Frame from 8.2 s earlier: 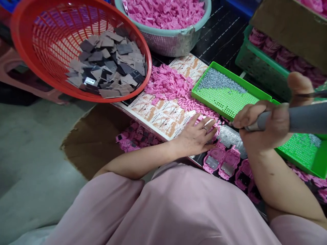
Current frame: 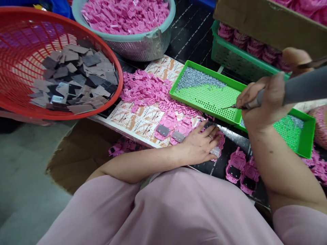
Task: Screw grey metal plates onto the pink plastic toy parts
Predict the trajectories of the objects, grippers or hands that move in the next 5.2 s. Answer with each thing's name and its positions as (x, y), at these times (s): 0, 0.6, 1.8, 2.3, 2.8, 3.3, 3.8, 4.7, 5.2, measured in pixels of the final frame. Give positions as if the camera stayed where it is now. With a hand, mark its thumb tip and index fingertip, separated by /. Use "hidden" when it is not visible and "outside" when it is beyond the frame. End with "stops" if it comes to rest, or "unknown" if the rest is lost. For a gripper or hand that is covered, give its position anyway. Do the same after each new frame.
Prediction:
grey electric screwdriver: (291, 91) (286, 89) hidden hidden outside (303, 90) (300, 98) (295, 117) (286, 82)
pink toy part with grey plate: (217, 145) (218, 145) (199, 136) (196, 132) stops
pink toy part with dark plate: (236, 167) (236, 167) (236, 167) (230, 152) (214, 137) (215, 138) (216, 142) stops
pink toy part with dark plate: (250, 177) (250, 177) (250, 177) (245, 168) (227, 152) (230, 150) stops
left hand: (219, 157)/(221, 136) (219, 157)/(221, 135) (216, 159)/(221, 137) (246, 188)/(256, 172) (230, 168)/(239, 152) (223, 155)/(229, 138) (218, 150)/(223, 136) stops
right hand: (283, 73)/(269, 88) (280, 68)/(260, 88) unknown

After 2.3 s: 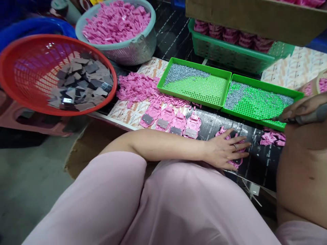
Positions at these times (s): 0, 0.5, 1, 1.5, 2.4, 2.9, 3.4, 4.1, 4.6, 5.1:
grey electric screwdriver: hidden (282, 65) (261, 64) (259, 71) (253, 85) (249, 58) (253, 66) (259, 80) (251, 61) (255, 54)
pink toy part with dark plate: (221, 138) (204, 125) (202, 123) (204, 127) (204, 128) (203, 128) (204, 128) (204, 128) (204, 128) (202, 125)
pink toy part with dark plate: (236, 151) (217, 138) (216, 133) stops
left hand: (237, 169)/(247, 154) (220, 151)/(228, 136) (209, 138)/(214, 122) (206, 135)/(210, 122) (206, 135)/(210, 121) (206, 136)/(210, 120) (206, 135)/(208, 119) (207, 136)/(207, 119) (207, 136)/(207, 119) (211, 139)/(213, 122)

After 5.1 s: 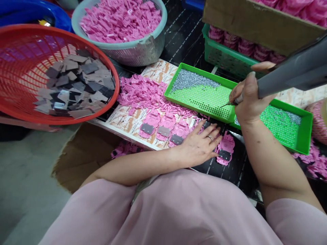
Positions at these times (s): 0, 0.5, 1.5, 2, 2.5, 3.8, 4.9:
grey electric screwdriver: (281, 78) (300, 129) (295, 97) (293, 82) (312, 144) (301, 172) (301, 172)
left hand: (219, 155)/(222, 137) (227, 163)/(232, 142) (228, 161)/(231, 142) (228, 162)/(231, 141) (227, 160)/(231, 142) (181, 145)/(184, 127) (125, 141)/(129, 129)
right hand: (249, 75)/(254, 71) (318, 121)/(289, 124) unknown

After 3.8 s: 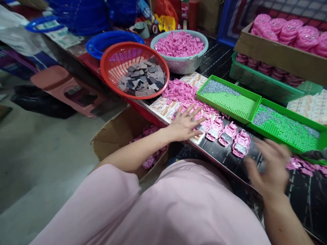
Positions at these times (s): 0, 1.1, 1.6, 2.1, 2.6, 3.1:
left hand: (202, 134)/(206, 119) (162, 119)/(167, 111) (177, 113)/(181, 106) (178, 113)/(182, 108) stops
right hand: (234, 154)/(240, 138) (275, 26)/(274, 29) unknown

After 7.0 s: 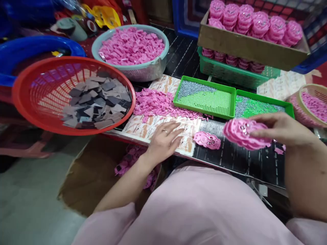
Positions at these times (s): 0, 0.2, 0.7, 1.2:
small stack of pink toy shells: (207, 140) (209, 142) (211, 144) (215, 149)
thick stack of pink toy shells: (247, 133) (246, 154) (234, 148) (230, 148)
left hand: (180, 136)/(183, 130) (203, 151)/(206, 134) (205, 144)/(211, 138) (211, 140)/(216, 146)

